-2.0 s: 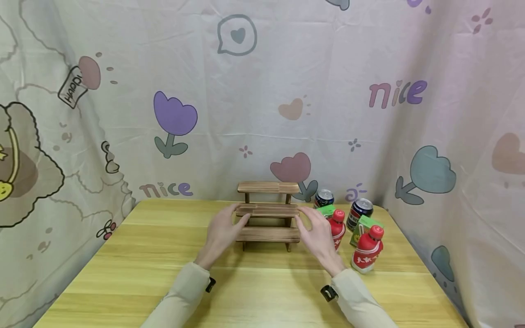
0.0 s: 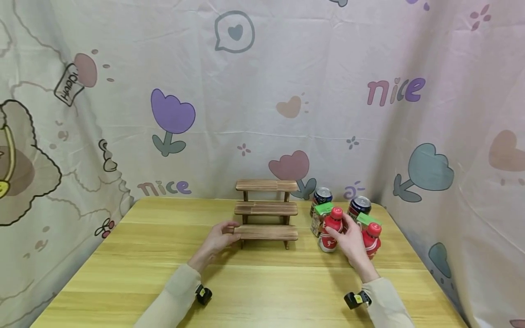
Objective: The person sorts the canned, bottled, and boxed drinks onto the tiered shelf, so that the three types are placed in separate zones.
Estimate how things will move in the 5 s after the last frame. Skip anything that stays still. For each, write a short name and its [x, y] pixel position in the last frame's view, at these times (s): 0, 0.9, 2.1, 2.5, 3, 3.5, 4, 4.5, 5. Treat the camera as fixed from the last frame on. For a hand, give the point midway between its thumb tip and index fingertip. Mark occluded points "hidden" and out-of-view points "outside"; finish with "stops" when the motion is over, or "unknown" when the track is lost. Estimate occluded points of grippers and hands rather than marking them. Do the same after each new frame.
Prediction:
red and white drink bottle: [331, 231] [325, 232] [315, 227] [309, 221] [300, 215] [289, 210] [278, 202] [266, 192] [257, 180]
right hand: [328, 221] [321, 225] [314, 218] [309, 212] [300, 206] [289, 199] [278, 191] [264, 182] [255, 168]

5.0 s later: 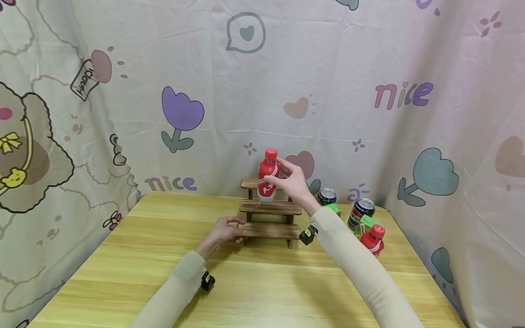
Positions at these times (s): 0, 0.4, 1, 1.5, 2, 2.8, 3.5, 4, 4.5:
red and white drink bottle: [267, 176] [265, 166] stops
right hand: [262, 167] [258, 159] [255, 154] [254, 153] unknown

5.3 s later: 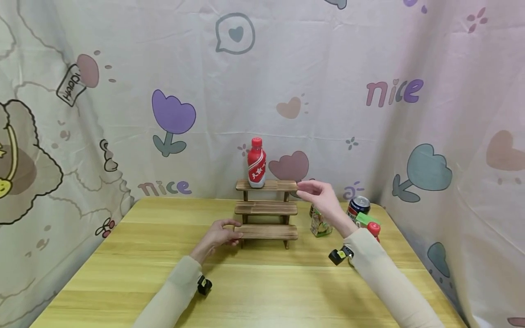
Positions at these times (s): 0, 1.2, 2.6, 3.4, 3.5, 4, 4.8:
red and white drink bottle: [373, 231] [373, 231] [363, 247] [362, 246] stops
right hand: [290, 189] [341, 198] [359, 230] [358, 237] stops

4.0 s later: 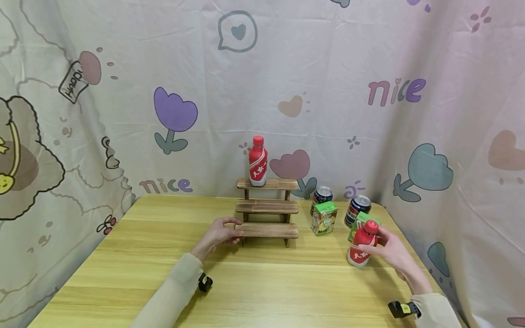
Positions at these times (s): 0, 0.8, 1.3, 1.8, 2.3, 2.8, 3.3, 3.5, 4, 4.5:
red and white drink bottle: [363, 244] [360, 243] [350, 236] [334, 225] [318, 212] [311, 202] [305, 195] [302, 192] [294, 183] [289, 174]
right hand: [357, 237] [358, 234] [348, 227] [331, 216] [314, 203] [306, 193] [298, 187] [297, 183] [289, 173] [281, 163]

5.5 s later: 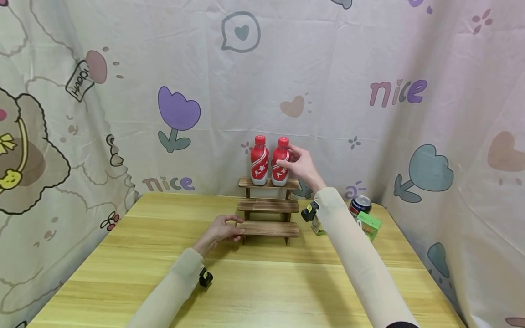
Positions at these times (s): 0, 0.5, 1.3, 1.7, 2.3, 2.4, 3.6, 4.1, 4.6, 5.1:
green drink carton: [317, 227] [317, 227] [317, 227] [317, 227] [317, 227] [317, 227] [317, 227] [323, 216] [322, 218] [320, 219]
right hand: [273, 152] [272, 151] [272, 151] [276, 153] [287, 165] [291, 170] [321, 203] [321, 207] [320, 211] [317, 214]

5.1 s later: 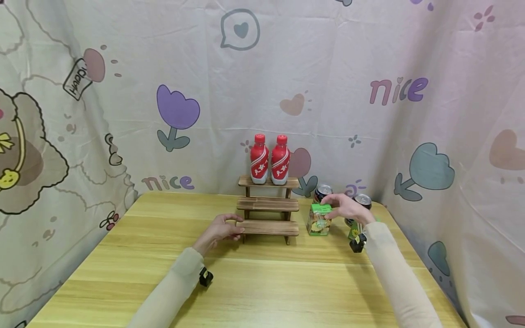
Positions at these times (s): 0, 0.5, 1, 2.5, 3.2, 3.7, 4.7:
green drink carton: [320, 220] [318, 221] [317, 222] [315, 216] [313, 210] [307, 206] [281, 199]
right hand: [317, 213] [316, 215] [316, 215] [314, 208] [312, 200] [308, 194] [281, 188]

